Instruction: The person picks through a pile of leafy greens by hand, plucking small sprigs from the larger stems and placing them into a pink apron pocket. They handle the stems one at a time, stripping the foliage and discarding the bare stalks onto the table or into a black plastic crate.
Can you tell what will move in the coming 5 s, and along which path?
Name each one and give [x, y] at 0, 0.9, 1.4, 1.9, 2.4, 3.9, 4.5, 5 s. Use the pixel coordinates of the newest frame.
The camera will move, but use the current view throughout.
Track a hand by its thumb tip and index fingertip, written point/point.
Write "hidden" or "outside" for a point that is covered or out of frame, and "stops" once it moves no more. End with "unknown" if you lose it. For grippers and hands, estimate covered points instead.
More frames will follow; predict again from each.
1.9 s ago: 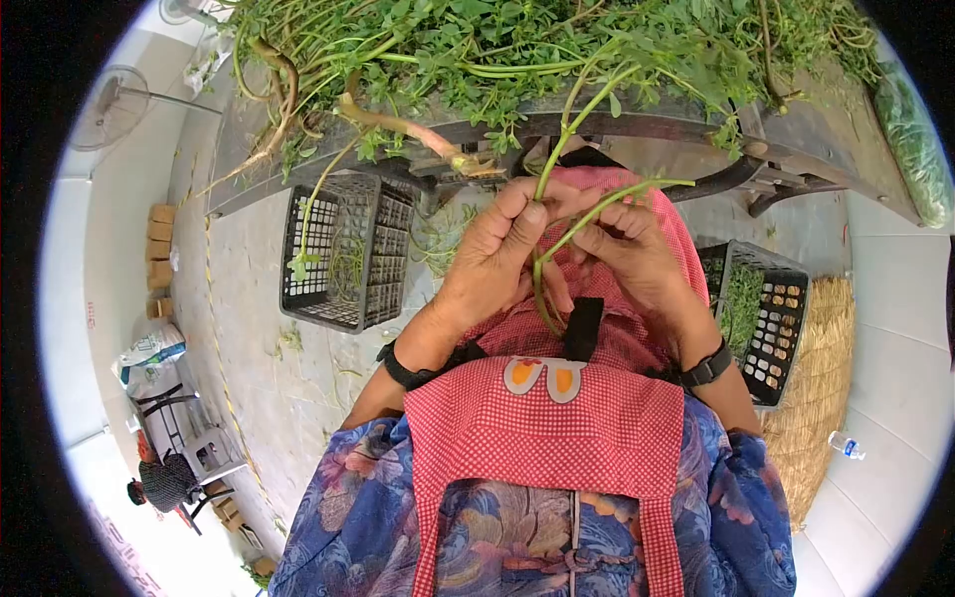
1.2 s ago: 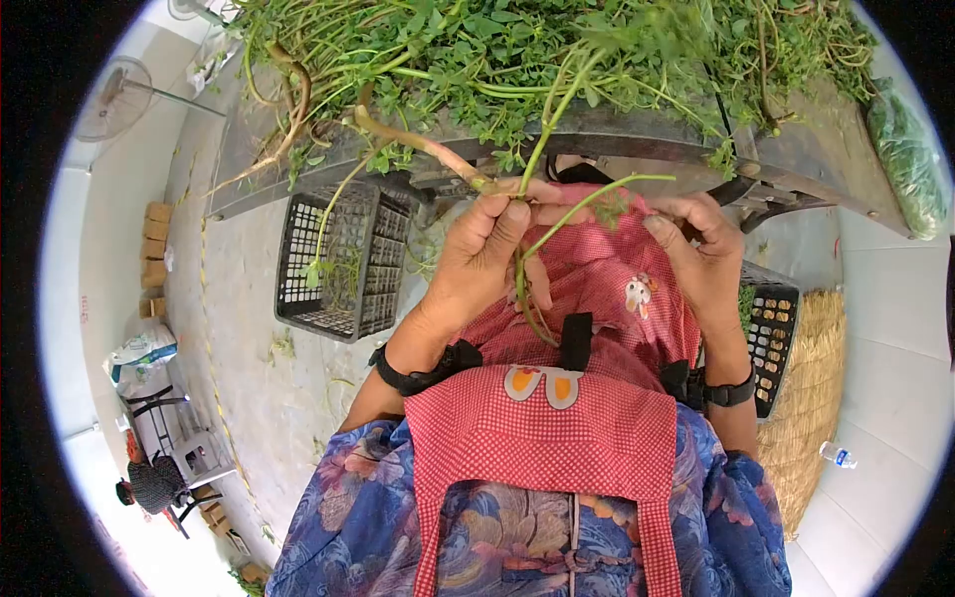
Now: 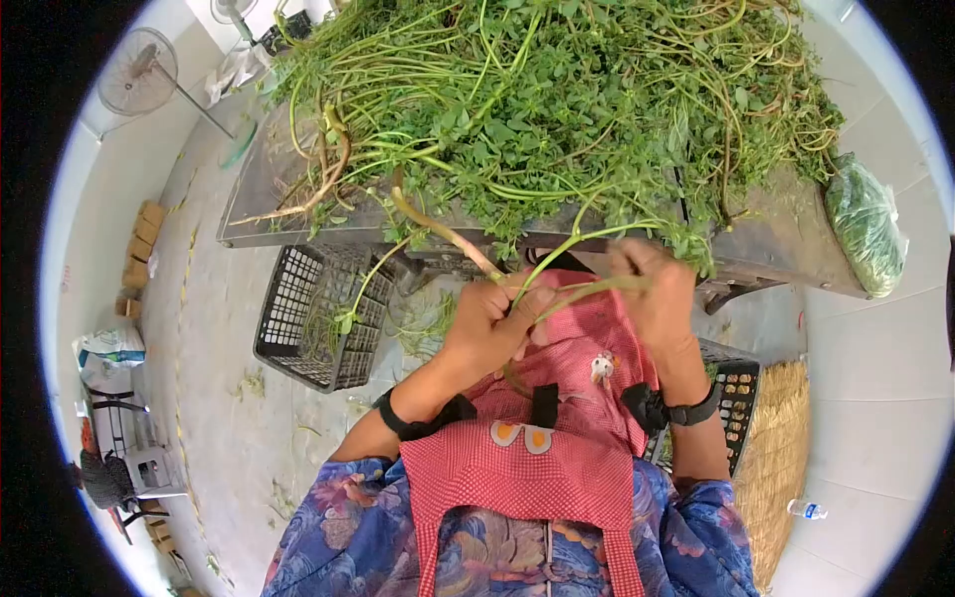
branching green stem: [525, 287] [534, 298] [552, 286] [562, 293] [550, 292] [535, 288] [539, 295] [545, 302]
handful of leafy sprigs: hidden hidden [662, 258] [656, 258] [677, 267] [682, 248] [629, 310] [614, 310]
left hand: [547, 296]/[555, 308] [568, 309]/[571, 290] [561, 294]/[569, 292] [567, 306]/[562, 310] [558, 301]/[558, 319] [544, 297]/[546, 311] [550, 302]/[549, 309] [554, 308]/[551, 300]
right hand: [621, 257]/[619, 244] [605, 274]/[609, 261] [627, 261]/[626, 235] [635, 241]/[639, 234] [637, 260]/[634, 243] [659, 236]/[654, 241] [594, 319]/[587, 305] [590, 317]/[590, 307]

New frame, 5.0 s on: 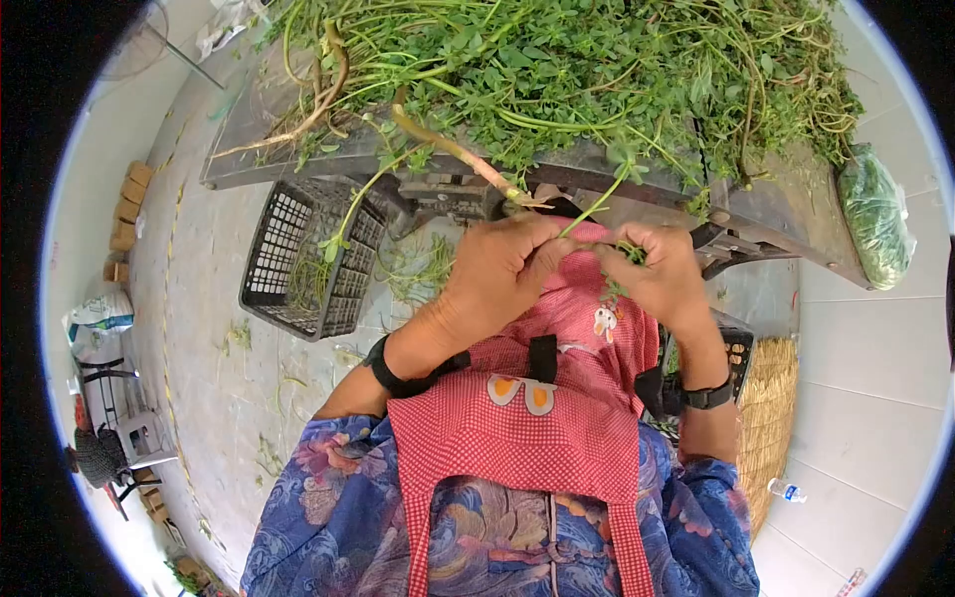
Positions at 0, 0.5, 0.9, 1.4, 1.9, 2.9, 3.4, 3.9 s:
branching green stem: [557, 240] [554, 247] [559, 259] [533, 251] hidden hidden hidden hidden
handful of leafy sprigs: [630, 255] [699, 256] [684, 234] [624, 275] [739, 228] [711, 179] [781, 182] [803, 224]
left hand: [568, 246]/[564, 238] [559, 256]/[553, 248] [558, 272]/[553, 264] [526, 263]/[524, 255] [322, 244]/[328, 228] [510, 211]/[515, 184] [506, 177]/[494, 128] [464, 211]/[471, 204]
right hand: [604, 260]/[604, 250] [703, 200]/[692, 214] [640, 224]/[652, 205] [614, 278]/[610, 252] [740, 191]/[729, 196] [691, 152]/[689, 160] [762, 162]/[759, 161] [788, 188]/[784, 186]

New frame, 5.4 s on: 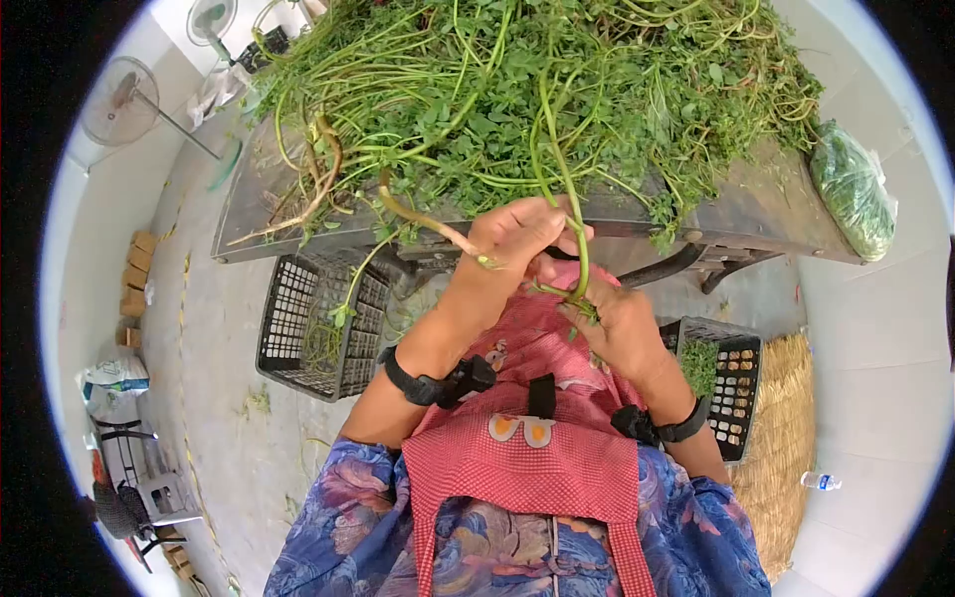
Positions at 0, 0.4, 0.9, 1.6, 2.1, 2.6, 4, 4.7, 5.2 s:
branching green stem: [570, 194] [563, 223] [557, 211] [524, 224] [549, 240] [557, 257] [511, 209] [522, 226] [525, 251]
handful of leafy sprigs: [583, 309] [605, 315] [597, 315] [627, 287] [594, 270] [588, 279] [595, 341] [643, 290] [634, 271]
left hand: [557, 216]/[575, 206] [549, 224]/[563, 216] [554, 232]/[550, 231] [511, 237]/[524, 235] [547, 265]/[550, 237] [550, 280]/[553, 245] [501, 198]/[529, 194] [523, 236]/[536, 237] [526, 264]/[538, 269]
right hand: [569, 308]/[566, 283] [569, 300]/[559, 287] [569, 300]/[563, 305] [581, 272]/[577, 247] [564, 262]/[563, 227] [573, 271]/[567, 248] [563, 342]/[558, 335] [635, 238]/[621, 249] [618, 246]/[613, 247]

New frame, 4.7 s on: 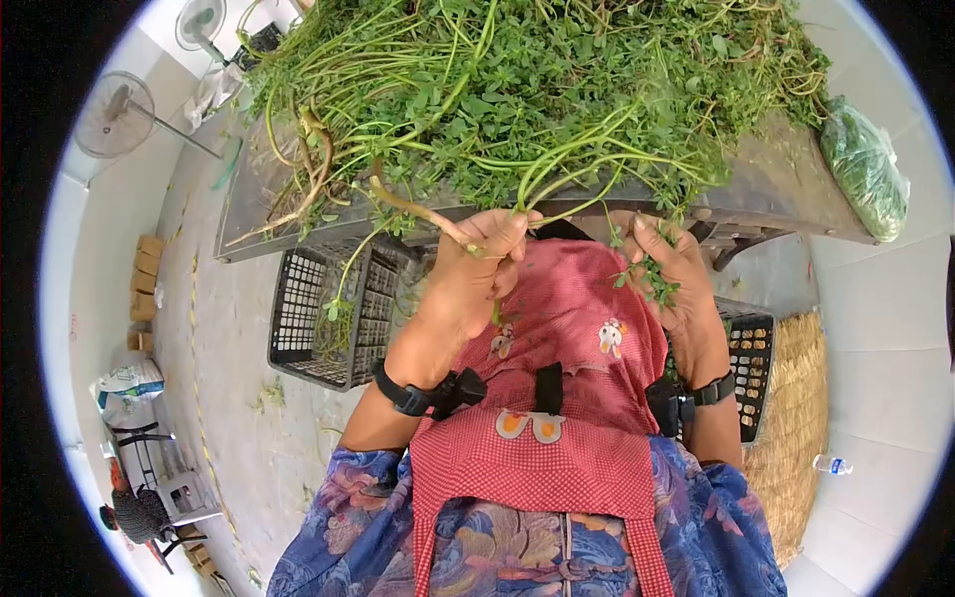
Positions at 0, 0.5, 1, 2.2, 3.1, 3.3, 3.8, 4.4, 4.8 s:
branching green stem: [521, 209] [526, 235] [511, 225] [547, 246] [507, 235] [518, 240] [497, 232] [487, 231] [497, 231]
handful of leafy sprigs: [651, 273] [642, 252] [800, 300] hidden hidden hidden hidden hidden hidden
left hand: [522, 220]/[536, 220] [528, 249]/[540, 253] [509, 237]/[521, 236] [548, 269]/[555, 270] [527, 239]/[530, 245] [537, 242]/[544, 258] [518, 227]/[532, 243] [497, 222]/[514, 237] [516, 224]/[525, 239]
right hand: [641, 218]/[627, 229] [623, 227]/[619, 228] [783, 287]/[783, 284] [602, 249]/[604, 242] [605, 247]/[594, 237] [621, 220]/[605, 211] [586, 282]/[581, 259] [646, 310]/[639, 291] [608, 280]/[603, 262]

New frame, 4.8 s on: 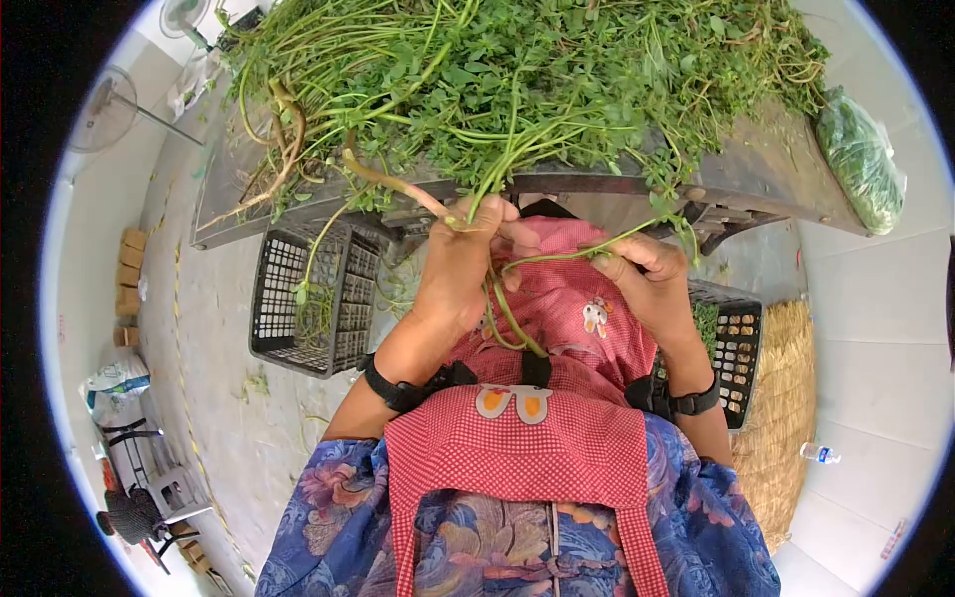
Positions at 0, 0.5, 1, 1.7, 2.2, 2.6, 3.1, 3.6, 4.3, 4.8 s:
branching green stem: [477, 206] [494, 220] [492, 212] [518, 211] [512, 225] [515, 227] [546, 251] [551, 256] [556, 257] [534, 243]
handful of leafy sprigs: hidden hidden [666, 245] [642, 272] [666, 264] [627, 244] hidden hidden hidden [681, 259]
left hand: [498, 199]/[508, 215] [541, 240]/[516, 236] [536, 233]/[508, 235] [525, 217]/[538, 237] [514, 232]/[532, 230] [506, 223]/[518, 240] [533, 239]/[543, 249] [537, 249]/[546, 255] [542, 252]/[541, 274] [516, 240]/[513, 253]
right hand: [597, 259]/[592, 240] [595, 250]/[594, 233] [695, 200]/[664, 193] [628, 265]/[627, 271] [691, 219]/[677, 239] [594, 234]/[585, 225] [596, 231]/[589, 220] [604, 226]/[596, 211] [577, 261]/[560, 244] [692, 194]/[675, 204]

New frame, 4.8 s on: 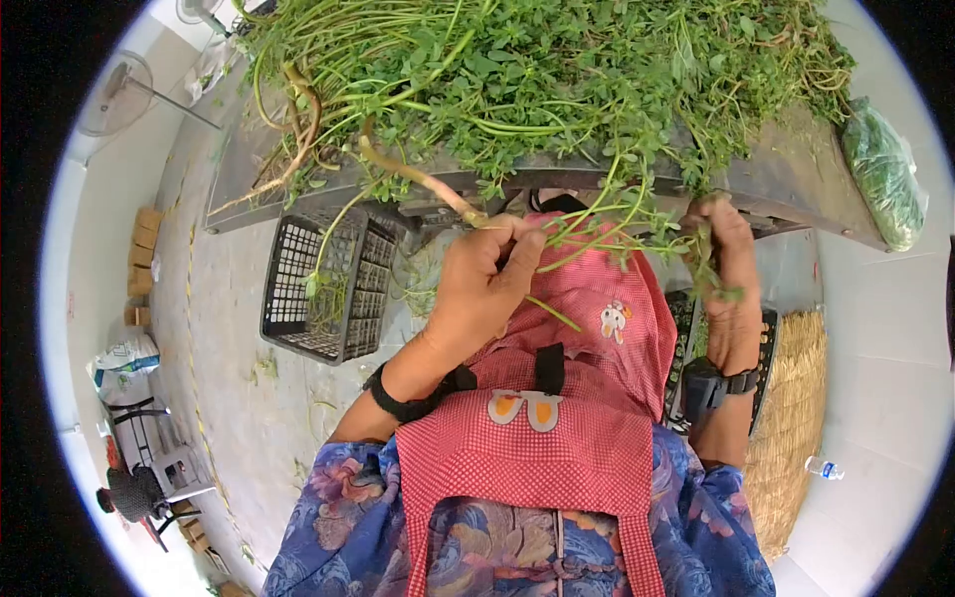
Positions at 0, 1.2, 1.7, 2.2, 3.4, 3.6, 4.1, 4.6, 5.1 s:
branching green stem: [555, 242] [552, 241] [581, 244] [565, 241] [577, 253] [558, 245] [544, 241] [543, 248] [567, 262]
handful of leafy sprigs: [704, 266] [662, 285] [608, 319] [622, 292] [658, 302] [704, 241] hidden hidden hidden
left hand: [537, 237]/[533, 250] [549, 245]/[550, 240] [563, 256]/[561, 241] [552, 251]/[557, 244] [564, 244]/[568, 252] [544, 230]/[548, 242] [529, 222]/[534, 245] [532, 228]/[537, 251] [554, 244]/[563, 250]
right hand: [719, 199]/[701, 208] [720, 203]/[702, 199] [600, 263]/[587, 248] [606, 251]/[603, 246] [593, 261]/[597, 251] [681, 241]/[691, 231] [716, 290]/[721, 266] [606, 269]/[599, 258] [596, 230]/[574, 215]

